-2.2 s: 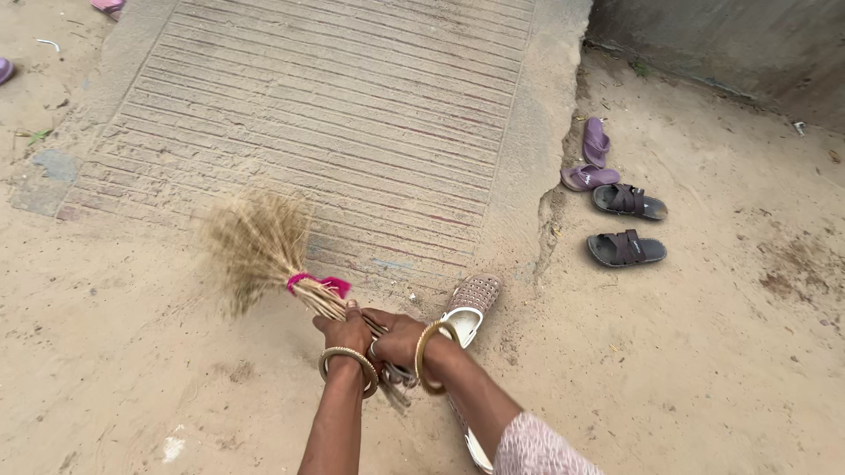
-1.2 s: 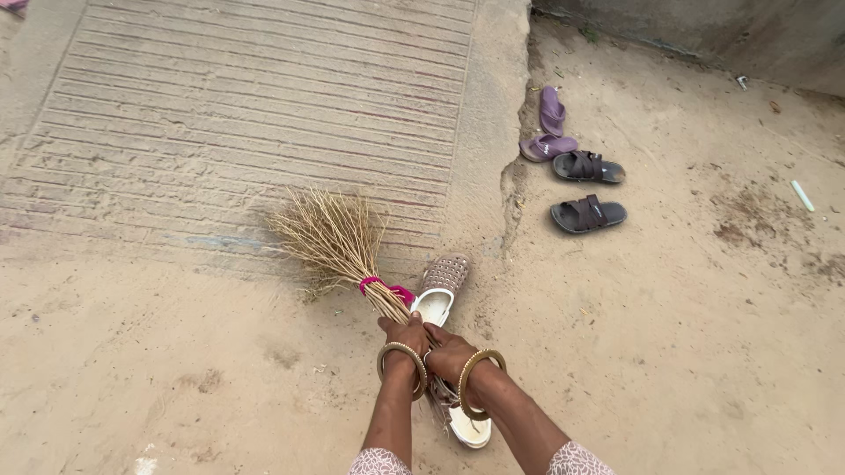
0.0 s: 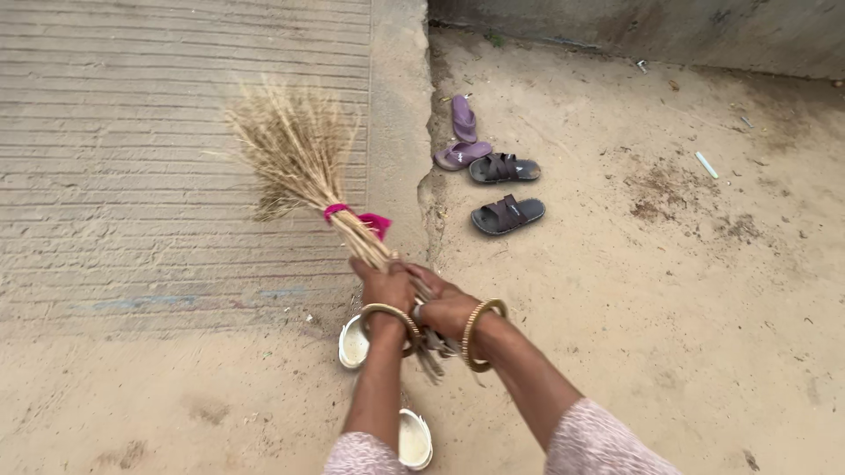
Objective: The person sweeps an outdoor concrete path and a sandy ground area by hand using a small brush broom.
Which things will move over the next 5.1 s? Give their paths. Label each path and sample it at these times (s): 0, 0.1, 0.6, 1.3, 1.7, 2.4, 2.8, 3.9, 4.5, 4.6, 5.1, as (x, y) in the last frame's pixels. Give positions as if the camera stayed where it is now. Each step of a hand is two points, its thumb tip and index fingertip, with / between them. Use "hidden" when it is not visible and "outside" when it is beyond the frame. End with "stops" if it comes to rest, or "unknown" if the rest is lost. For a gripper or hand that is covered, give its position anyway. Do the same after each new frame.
twig broom with pink tie: (330, 206) (333, 233) (474, 294) (436, 264) (444, 265) (406, 146) (424, 115) (438, 43) (422, 67) (418, 68) (412, 67)
left hand: (395, 272)/(350, 266) (381, 270)/(347, 274) (495, 365)/(461, 345) (462, 327)/(426, 316) (478, 303)/(447, 310) (463, 175)/(427, 194) (488, 140)/(447, 169) (487, 60)/(455, 95) (460, 69)/(436, 106) (458, 75)/(437, 110) (456, 74)/(429, 114)
right hand: (412, 323)/(403, 269) (391, 317)/(381, 274) (488, 419)/(500, 377) (469, 378)/(464, 329) (494, 350)/(494, 310) (509, 200)/(480, 172) (541, 154)/(508, 135) (553, 30)/(505, 38) (525, 39)/(480, 50) (521, 41)/(476, 52) (519, 44)/(474, 55)

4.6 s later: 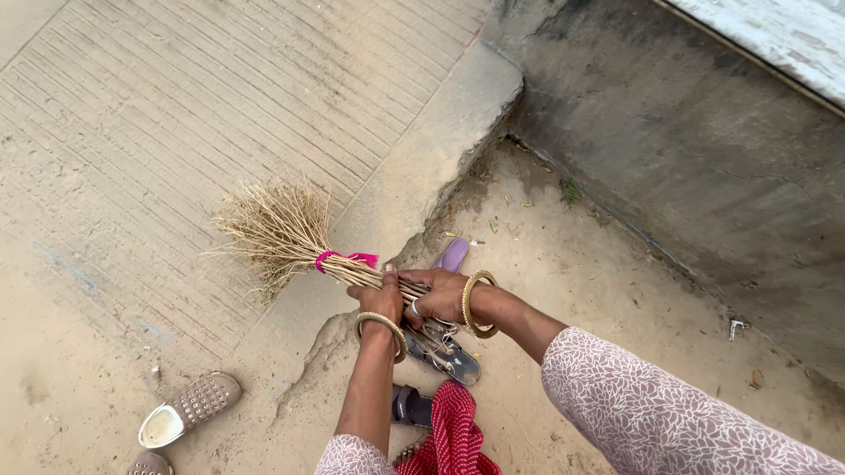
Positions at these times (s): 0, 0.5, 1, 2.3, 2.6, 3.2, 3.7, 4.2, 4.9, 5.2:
twig broom with pink tie: (319, 259) (310, 256) (301, 265) (455, 251) (504, 277) (537, 279) (563, 294) (537, 264) (547, 249) (572, 290)
left hand: (389, 273)/(354, 287) (383, 273)/(337, 289) (375, 276)/(335, 296) (508, 299)/(460, 294) (557, 330)/(505, 320) (580, 327)/(527, 313) (598, 348)/(552, 329) (570, 294)/(530, 288) (564, 296)/(528, 278) (589, 343)/(550, 323)
right hand: (417, 324)/(395, 279) (406, 329)/(387, 283) (408, 321)/(382, 281) (532, 352)/(516, 306) (583, 385)/(564, 335) (609, 387)/(592, 341) (616, 392)/(608, 357) (585, 331)/(569, 309) (574, 341)/(570, 303) (592, 386)/(590, 353)

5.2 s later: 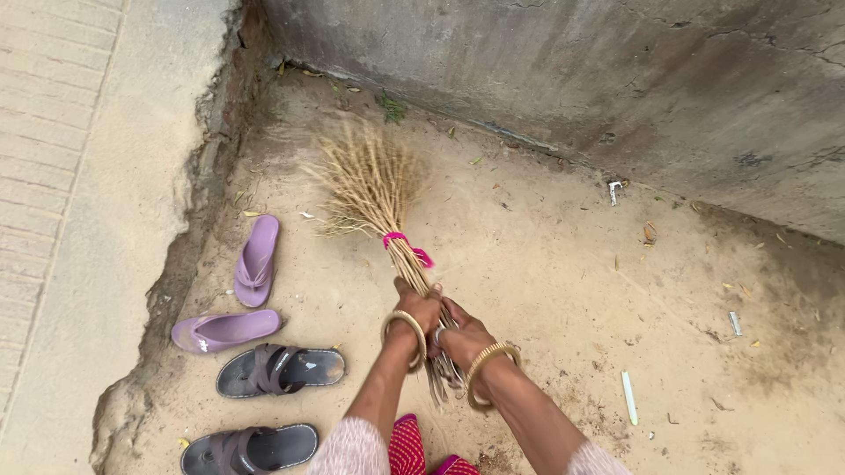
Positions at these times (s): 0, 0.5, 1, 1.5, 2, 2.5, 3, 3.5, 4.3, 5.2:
twig broom with pink tie: (391, 234) (334, 216) (370, 219) (453, 259) (396, 213) (376, 235) (390, 196) (374, 204) (478, 245) (665, 305)
left hand: (435, 289)/(393, 280) (376, 264)/(351, 259) (399, 315)/(364, 284) (463, 330)/(431, 298) (423, 284)/(391, 266) (398, 304)/(362, 285) (400, 284)/(372, 256) (409, 260)/(366, 246) (491, 309)/(452, 283) (649, 370)/(615, 328)
right hand: (435, 348)/(436, 301) (379, 316)/(381, 270) (395, 363)/(404, 300) (441, 376)/(459, 344) (405, 315)/(418, 281) (384, 367)/(400, 319) (387, 326)/(409, 280) (395, 311)/(413, 272) (497, 372)/(505, 325) (651, 409)/(659, 381)

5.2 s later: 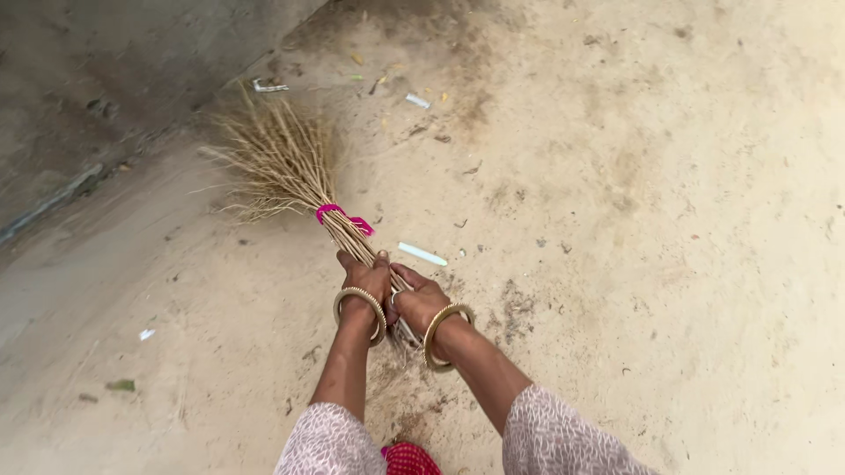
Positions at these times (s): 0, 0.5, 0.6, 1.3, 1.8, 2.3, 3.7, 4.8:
twig broom with pink tie: (322, 207) (343, 192) (383, 186) (428, 148) (415, 103) (427, 71) outside outside
left hand: (383, 258)/(335, 254) (383, 247)/(339, 241) (409, 253)/(369, 238) (433, 223)/(403, 195) (430, 164)/(397, 153) (443, 125)/(411, 116) (466, 55)/(445, 51) (549, 40)/(539, 20)
right hand: (396, 314)/(390, 267) (388, 303)/(396, 264) (402, 310)/(417, 272) (416, 260)/(430, 225) (425, 192)/(434, 168) (436, 156)/(444, 131) (458, 67)/(472, 63) (529, 30)/(549, 40)

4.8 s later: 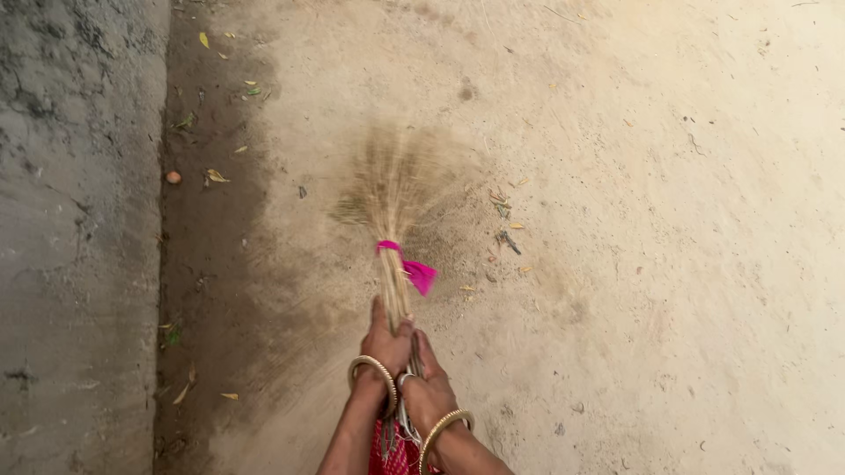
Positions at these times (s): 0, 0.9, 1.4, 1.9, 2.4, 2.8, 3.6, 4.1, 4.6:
twig broom with pink tie: (388, 241) (279, 148) (375, 95) (307, 88) (246, 8) outside outside outside outside
left hand: (415, 322)/(379, 293) (324, 207)/(284, 203) (394, 160)/(371, 148) (358, 150)/(321, 147) (298, 55)/(264, 57) (360, 30)/(346, 19) (346, 6)/(325, 3) (371, 9)/(345, 7) outside
right hand: (409, 384)/(420, 333) (332, 253)/(330, 211) (395, 202)/(408, 175) (366, 150)/(359, 128) (313, 96)/(313, 80) (340, 54)/(362, 47) (349, 10)/outside (362, 17)/(370, 7) outside

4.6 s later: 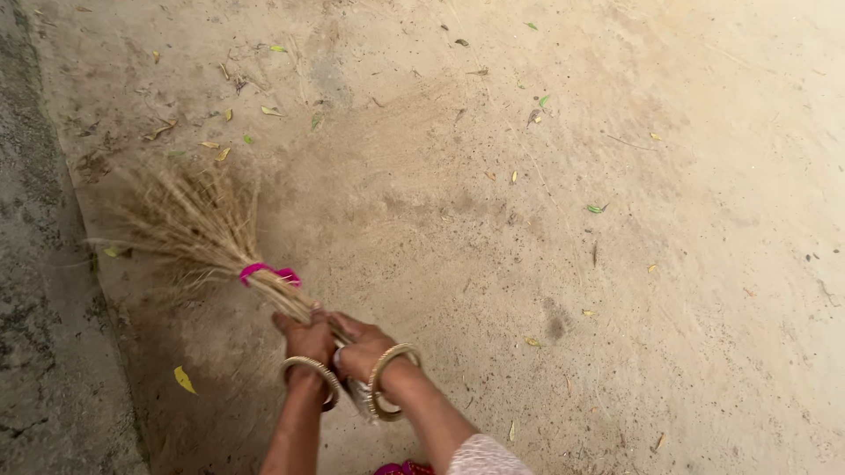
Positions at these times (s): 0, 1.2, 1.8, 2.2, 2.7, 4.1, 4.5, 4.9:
twig broom with pink tie: (247, 268) (236, 148) (235, 72) (240, 79) (176, 62) outside outside outside
left hand: (317, 307)/(272, 315) (310, 210)/(266, 207) (293, 155)/(252, 149) (293, 153)/(248, 147) (244, 119)/(216, 130) (266, 54)/(234, 47) (220, 45)/(179, 52) outside
right hand: (342, 366)/(327, 315) (347, 262)/(338, 212) (299, 202)/(308, 161) (292, 182)/(304, 152) (253, 143)/(256, 117) (264, 89)/(277, 62) (227, 64)/(232, 50) (211, 26)/(236, 9)

